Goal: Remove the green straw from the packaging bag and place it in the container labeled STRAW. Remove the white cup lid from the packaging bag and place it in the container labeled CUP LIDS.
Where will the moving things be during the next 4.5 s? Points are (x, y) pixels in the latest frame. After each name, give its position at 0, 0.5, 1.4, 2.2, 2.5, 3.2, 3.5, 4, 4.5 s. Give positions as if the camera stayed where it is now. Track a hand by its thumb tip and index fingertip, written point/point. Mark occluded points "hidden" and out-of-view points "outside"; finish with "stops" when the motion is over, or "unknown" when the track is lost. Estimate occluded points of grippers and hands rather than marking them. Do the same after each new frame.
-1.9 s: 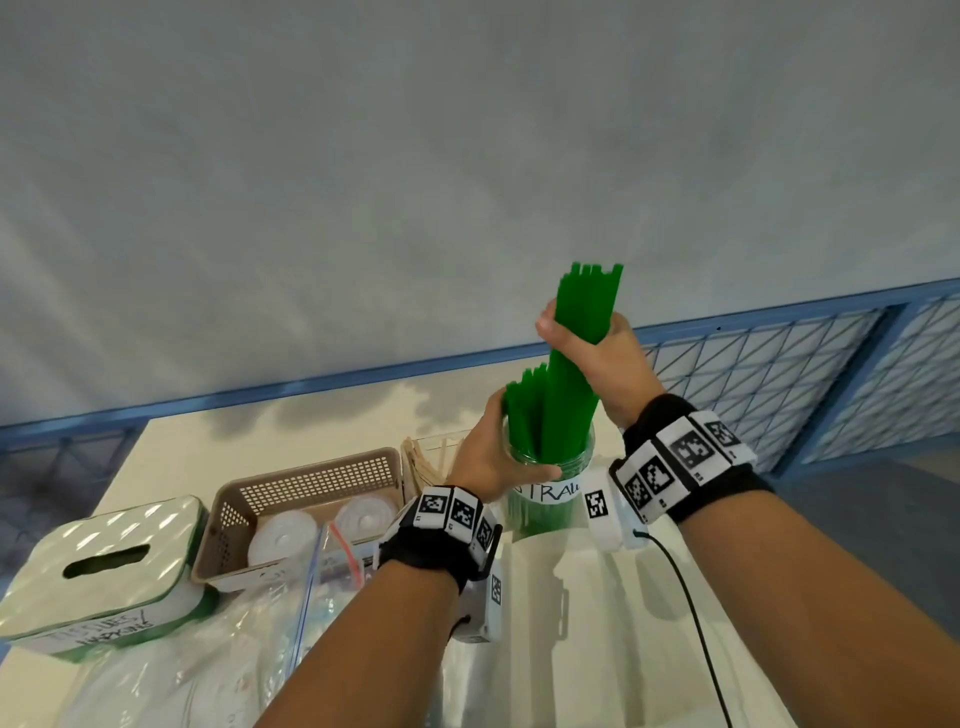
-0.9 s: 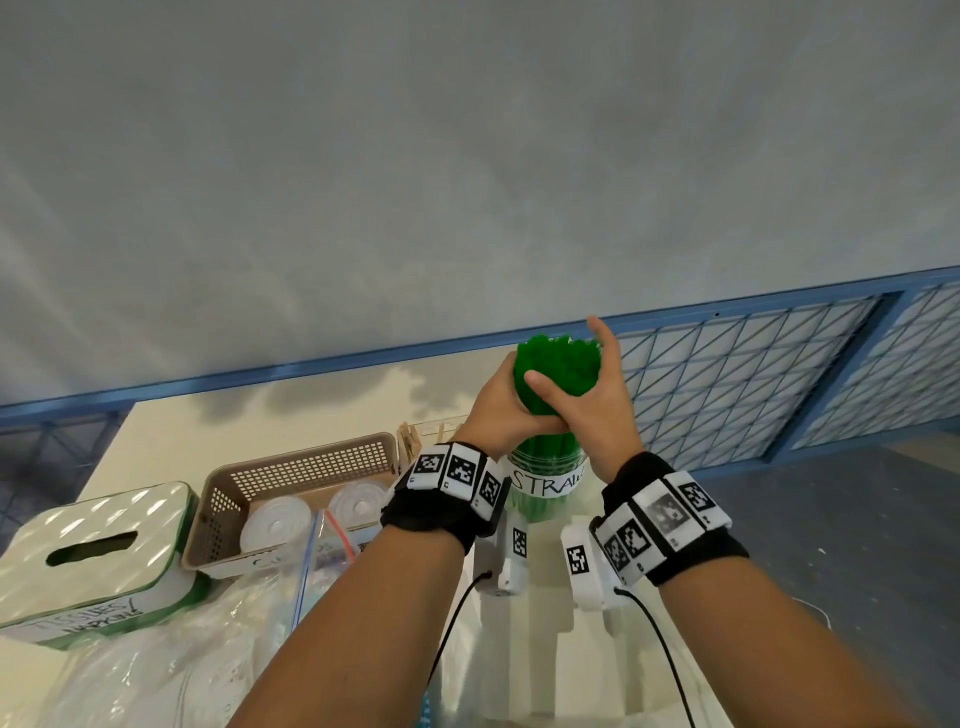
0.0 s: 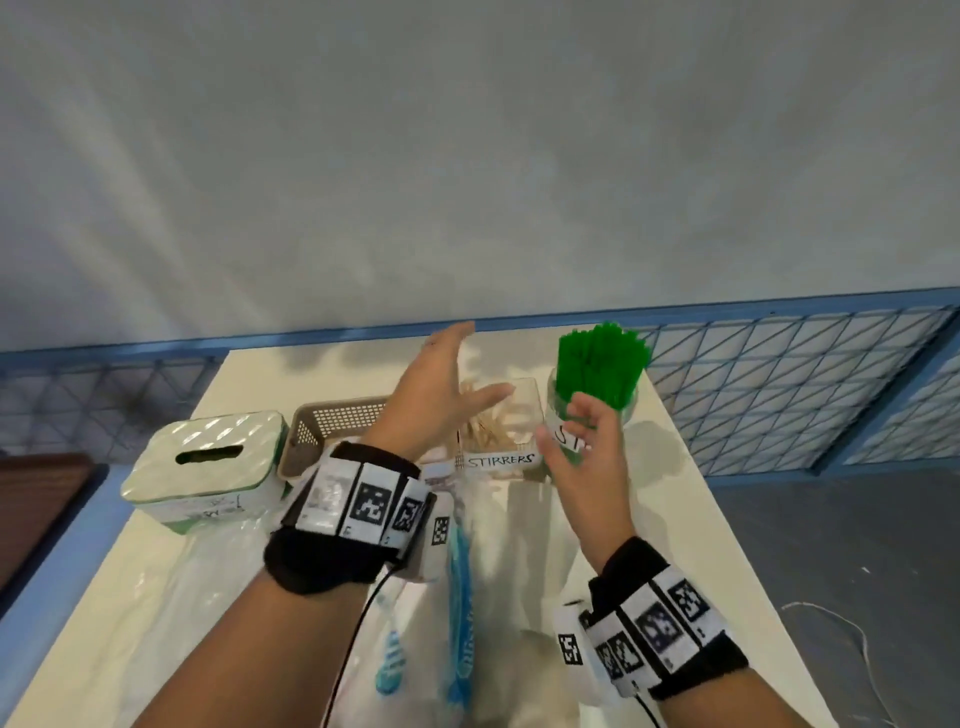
clear empty zip bag: (393, 600) (344, 620) outside outside outside outside outside outside outside
left hand: (510, 384)/(473, 317) (332, 579)/(309, 541) (16, 617)/(35, 634) (9, 625)/outside outside outside outside outside outside
right hand: (533, 430)/(570, 393) (310, 614)/(393, 527) (306, 620)/(288, 615) (100, 687)/(111, 623) (135, 688)/(116, 694) (93, 681)/(44, 705) outside outside outside

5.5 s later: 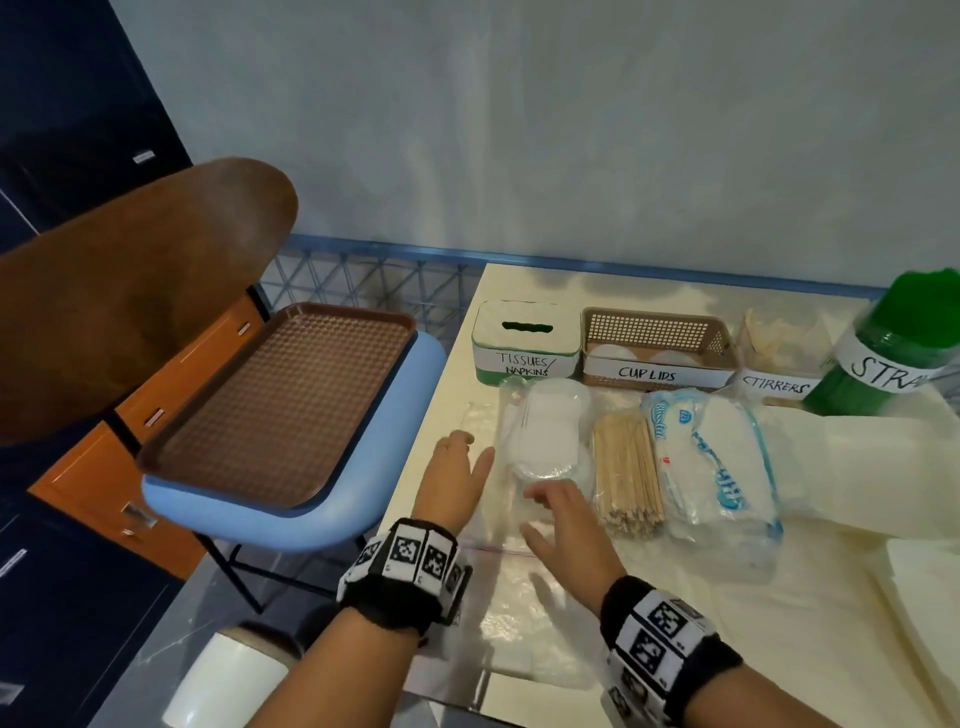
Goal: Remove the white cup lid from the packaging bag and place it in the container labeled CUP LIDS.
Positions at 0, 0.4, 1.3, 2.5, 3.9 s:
clear zip bag for cup lids: (546, 435) (557, 425) (503, 474) (521, 468) (524, 462)
left hand: (489, 448)/(471, 437) (514, 430)/(504, 468) (500, 476)/(492, 454) (470, 445)/(462, 450) (505, 424)/(526, 392)
right hand: (516, 523)/(521, 487) (553, 445)/(579, 420) (521, 497)/(522, 472) (553, 422)/(556, 401) (512, 447)/(549, 404)

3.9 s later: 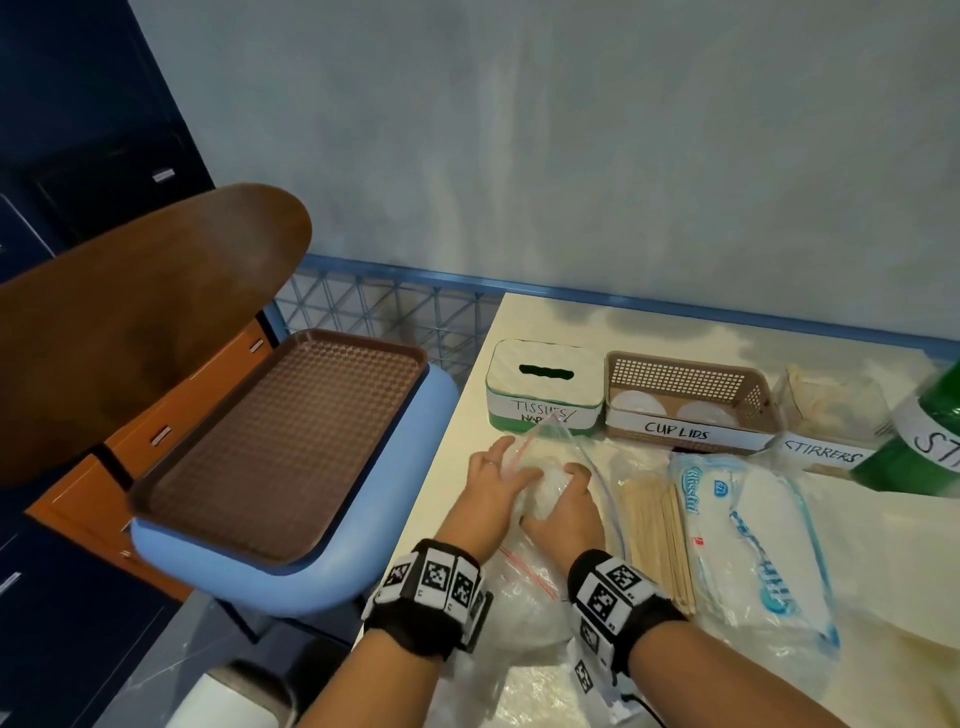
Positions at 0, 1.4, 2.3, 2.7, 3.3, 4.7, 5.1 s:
clear zip bag for cup lids: (537, 540) (536, 508) (536, 508) (536, 508) (536, 508) (533, 549) (545, 553)
stack of white cup lids: (546, 492) (587, 384) (683, 357) (652, 385) (643, 388) stops
stack of white cup lids: hidden hidden hidden hidden hidden (524, 564) (547, 546)
left hand: (518, 489)/(542, 453) (564, 325)/(596, 400) (665, 356)/(653, 361) (644, 393)/(630, 383) (647, 394)/(632, 379) (486, 575)/(509, 563) (508, 541)/(519, 540)
right hand: (524, 514)/(566, 464) (610, 426)/(605, 355) (687, 339)/(699, 347) (653, 373)/(661, 385) (657, 362)/(686, 369) (545, 542)/(558, 516) (519, 565)/(581, 525)

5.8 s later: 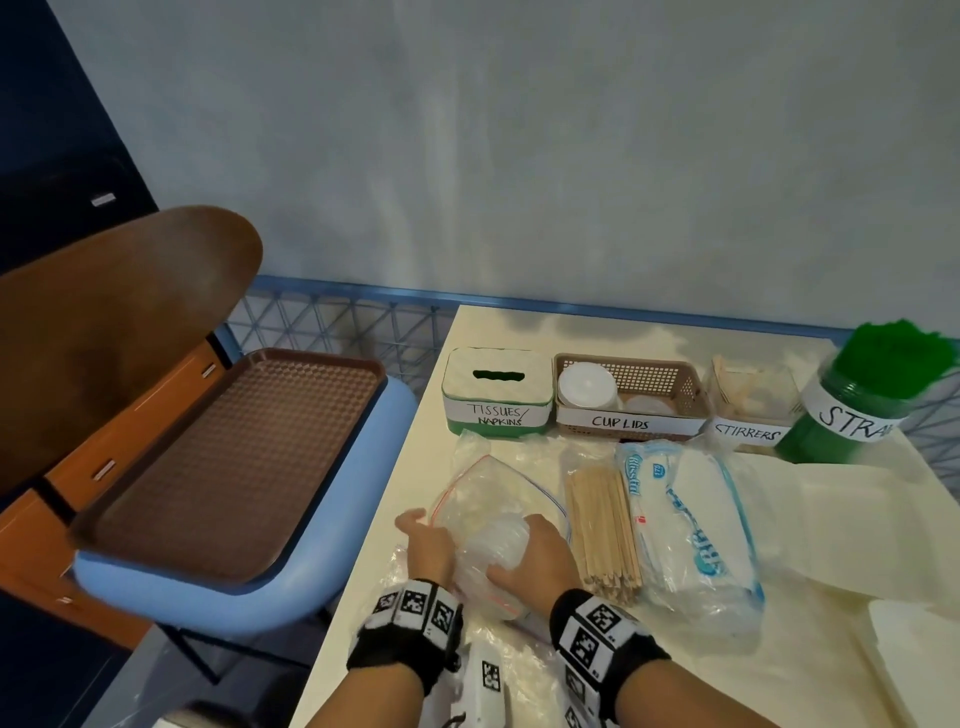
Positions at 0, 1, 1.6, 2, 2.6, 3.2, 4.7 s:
clear zip bag for cup lids: (492, 525) (556, 553) stops
stack of white cup lids: (497, 546) (576, 406) (683, 309) (685, 345) (662, 382) stops
left hand: (438, 536)/(432, 513) (539, 342)/(535, 404) (655, 289)/(659, 299) (683, 329)/(658, 334) (670, 366)/(644, 377) (584, 367)/(577, 356) (650, 380)/(637, 393)
right hand: (486, 560)/(518, 516) (572, 446)/(594, 375) (673, 368)/(720, 260) (696, 324)/(683, 341) (665, 369)/(663, 371) (603, 370)/(611, 385) (668, 365)/(684, 366)

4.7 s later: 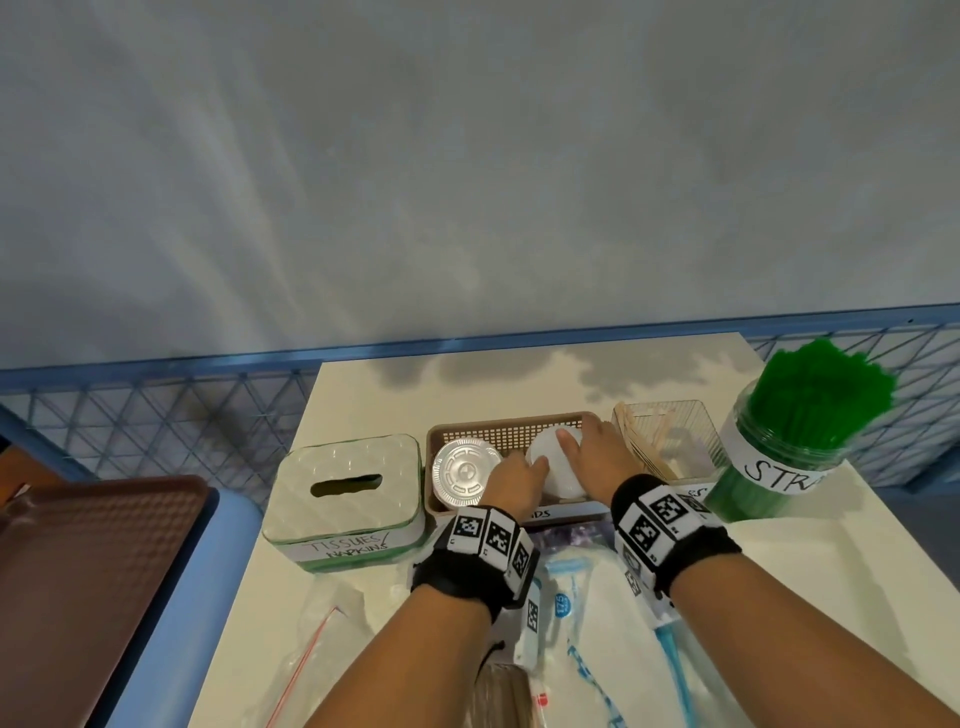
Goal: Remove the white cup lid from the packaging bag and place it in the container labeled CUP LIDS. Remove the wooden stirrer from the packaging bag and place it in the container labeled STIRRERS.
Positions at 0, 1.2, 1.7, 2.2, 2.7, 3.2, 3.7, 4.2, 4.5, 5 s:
clear zip bag for cup lids: (315, 660) outside outside outside outside outside outside outside outside outside
left hand: (541, 457)/(532, 469) outside outside outside outside outside outside outside outside outside
right hand: (561, 429)/(584, 419) outside outside outside outside outside outside outside outside outside

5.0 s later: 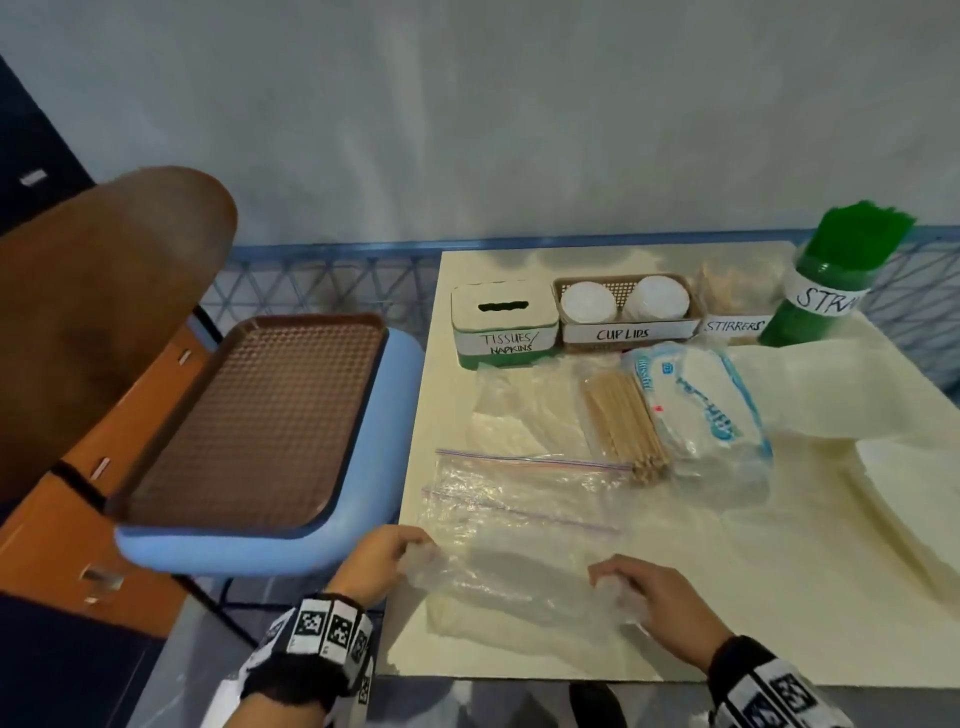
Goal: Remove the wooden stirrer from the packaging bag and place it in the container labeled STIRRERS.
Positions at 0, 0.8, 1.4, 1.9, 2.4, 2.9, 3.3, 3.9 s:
clear zip bag for cup lids: (518, 563) (548, 549) (532, 529) (595, 488) stops
zip bag of wooden stirrers: (624, 423) (624, 423) (624, 423) (624, 423) (634, 402) (641, 389) (681, 337) (669, 413)
left hand: (435, 564)/(450, 563) (541, 590)/(512, 509) (552, 588)/(525, 511) (531, 522)/(501, 494) (608, 422)/(597, 439) (665, 392)/(636, 411) (672, 337)/(639, 337) (666, 406)/(665, 403)
right hand: (609, 597)/(584, 594) (521, 628)/(545, 531) (529, 615)/(532, 515) (582, 555)/(569, 511) (615, 423)/(640, 401) (612, 423)/(634, 398) (658, 351)/(662, 345) (656, 394)/(641, 405)

